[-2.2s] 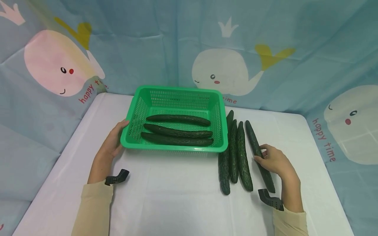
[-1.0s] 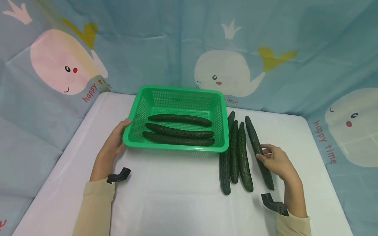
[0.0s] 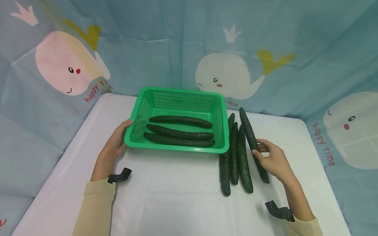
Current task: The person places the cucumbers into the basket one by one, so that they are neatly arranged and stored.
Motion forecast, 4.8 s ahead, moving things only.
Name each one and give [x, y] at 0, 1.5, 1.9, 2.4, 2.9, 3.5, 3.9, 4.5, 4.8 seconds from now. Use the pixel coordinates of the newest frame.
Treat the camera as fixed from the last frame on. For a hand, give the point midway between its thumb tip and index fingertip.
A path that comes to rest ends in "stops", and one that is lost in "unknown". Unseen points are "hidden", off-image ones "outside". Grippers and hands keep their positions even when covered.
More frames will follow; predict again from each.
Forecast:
slender dark green cucumber: [253, 145] [232, 128] [227, 122] [218, 120] [203, 119] [185, 114] [176, 116] [181, 119] [181, 119]
right hand: [252, 146] [234, 133] [231, 131] [225, 128] [212, 124] [194, 119] [184, 117] [182, 110] [191, 112]

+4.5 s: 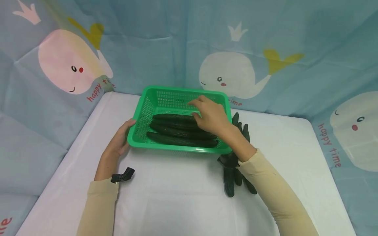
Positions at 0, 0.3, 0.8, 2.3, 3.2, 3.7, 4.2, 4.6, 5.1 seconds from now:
right hand: [186, 110] [195, 113] [205, 119] [235, 139] [244, 143] [245, 145] [243, 150] [244, 152] [247, 153]

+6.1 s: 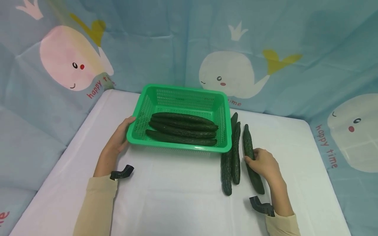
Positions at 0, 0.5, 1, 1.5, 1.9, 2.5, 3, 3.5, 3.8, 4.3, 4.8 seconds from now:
thick dark green cucumber: [250, 159] [252, 158] [250, 156] [252, 152] [252, 150] [251, 144] [246, 140] [243, 135] [241, 131] [232, 118] [218, 109]
right hand: [247, 156] [249, 154] [248, 152] [250, 147] [251, 146] [249, 140] [245, 138] [241, 135] [239, 131] [233, 121] [219, 113]

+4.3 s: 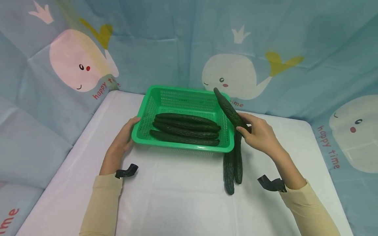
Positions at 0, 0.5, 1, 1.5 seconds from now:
thick dark green cucumber: [235, 119] [221, 110] [206, 103] [196, 100]
right hand: [235, 121] [222, 114] [207, 106] [197, 103]

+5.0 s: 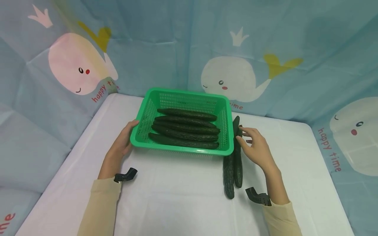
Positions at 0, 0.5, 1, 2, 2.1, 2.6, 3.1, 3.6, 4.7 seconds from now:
shorter dark green cucumber: [237, 157] [237, 157] [237, 157] [237, 156] [238, 157] [240, 157] [240, 157] [242, 157] [245, 152]
right hand: [236, 133] [239, 141] [238, 143] [235, 148] [235, 149] [239, 149] [236, 149] [240, 150] [242, 149]

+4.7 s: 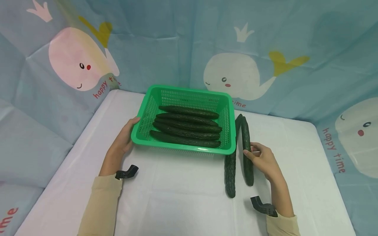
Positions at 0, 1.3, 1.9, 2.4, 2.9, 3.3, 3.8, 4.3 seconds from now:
shorter dark green cucumber: [247, 151] [240, 133] [215, 120] [194, 120] [185, 126] [182, 128] [182, 131] [184, 133]
right hand: [244, 148] [239, 136] [219, 128] [201, 126] [190, 131] [186, 132] [185, 132] [196, 132]

